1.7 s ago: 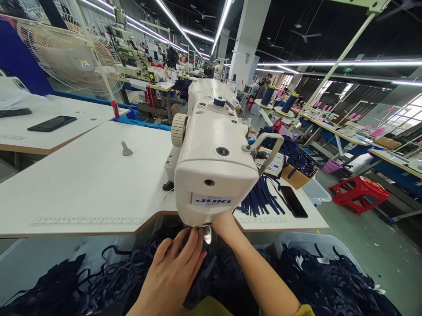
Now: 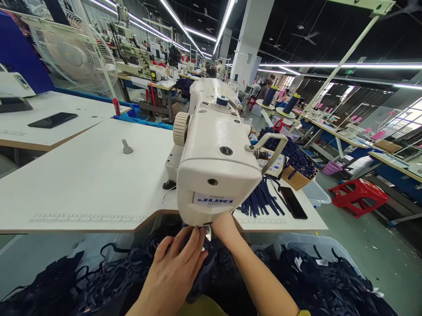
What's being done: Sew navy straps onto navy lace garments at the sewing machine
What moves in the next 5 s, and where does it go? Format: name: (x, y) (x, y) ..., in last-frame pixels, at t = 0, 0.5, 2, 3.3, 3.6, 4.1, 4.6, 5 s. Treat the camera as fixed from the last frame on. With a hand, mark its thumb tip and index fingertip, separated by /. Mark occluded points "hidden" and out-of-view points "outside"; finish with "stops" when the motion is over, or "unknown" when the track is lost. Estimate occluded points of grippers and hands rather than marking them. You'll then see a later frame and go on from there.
navy lace garment: (212, 263) (210, 266) (259, 285) (252, 278) stops
metal bobbin case: hidden hidden hidden hidden (201, 255) (181, 286) (135, 193) (133, 194)
bobbin full of navy thread: (222, 101) (222, 101) (222, 101) (222, 101) (222, 101) (222, 101) (222, 101) (212, 100)
empty metal bobbin: hidden hidden hidden hidden hidden (216, 274) (276, 169) hidden
left hand: (203, 247)/(207, 231) (201, 249)/(205, 232) (186, 261)/(206, 265) (197, 238)/(196, 236) (201, 263)/(195, 263) (188, 296)/(197, 273) (143, 193)/(139, 191) (139, 192)/(138, 193)
right hand: (203, 209)/(198, 205) (204, 210)/(197, 203) (294, 257)/(288, 267) (240, 267)/(234, 272) (230, 263)/(220, 274) (223, 279)/(212, 267) (283, 175)/(276, 164) (217, 99)/(205, 96)

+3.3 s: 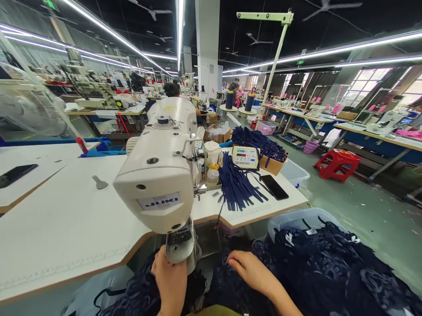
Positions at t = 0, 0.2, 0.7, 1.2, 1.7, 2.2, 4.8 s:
metal bobbin case: hidden (190, 262) (169, 294) (115, 225) stops
bobbin full of navy thread: (163, 120) (163, 120) (163, 120) (163, 120) (155, 123) (164, 110) hidden
empty metal bobbin: hidden hidden (208, 274) (233, 163) hidden hidden (178, 125)
left hand: (184, 248)/(184, 247) (190, 269)/(186, 272) (178, 302)/(183, 278) (122, 222)/(119, 222) (119, 223)/(120, 225) stops
right hand: (231, 261)/(228, 268) (217, 259)/(212, 273) (205, 274)/(198, 268) (229, 167)/(224, 161) (152, 123)/(142, 123) (161, 108)/(153, 109) unknown

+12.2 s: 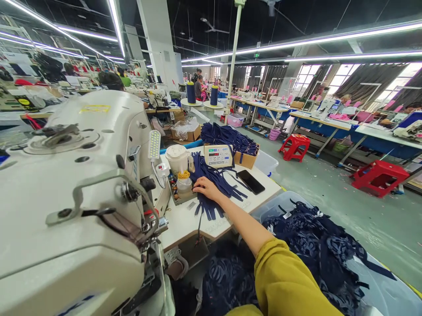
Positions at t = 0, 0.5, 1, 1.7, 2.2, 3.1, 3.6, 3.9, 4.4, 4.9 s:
bobbin full of navy thread: hidden (200, 216) outside outside hidden hidden hidden hidden hidden hidden
orange thread snips: hidden hidden hidden hidden hidden hidden (209, 281) (207, 310) (197, 310) (213, 227)
right hand: (193, 188)/(194, 188) (202, 211)/(200, 215) outside outside outside (191, 262)/(187, 255) (203, 285)/(208, 268) outside/(208, 294) (204, 311)/(210, 299) (210, 247)/(208, 238)

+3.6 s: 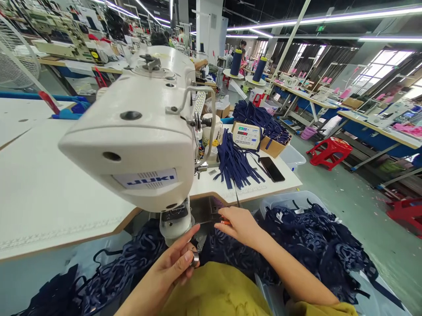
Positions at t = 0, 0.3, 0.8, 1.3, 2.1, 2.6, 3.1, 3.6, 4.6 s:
metal bobbin case: (194, 259) (196, 252) (199, 250) (194, 254) (195, 255) (191, 256) (194, 258) stops
orange thread snips: (224, 222) (224, 235) (214, 234) (234, 187) (237, 189) stops
left hand: (190, 249)/(195, 228) (192, 242)/(196, 226) (196, 247)/(197, 227) (193, 248)/(194, 236) (196, 253)/(195, 249) (186, 248)/(192, 247) (187, 251)/(194, 250) (188, 254)/(194, 251) (192, 256)/(196, 241)
right hand: (215, 227)/(220, 219) (216, 245)/(219, 233) (214, 242)/(219, 238) (225, 204)/(224, 198) (199, 242)/(200, 251) (197, 256)/(199, 267) (202, 256)/(205, 260) (200, 258)/(206, 262) (201, 248)/(201, 251)

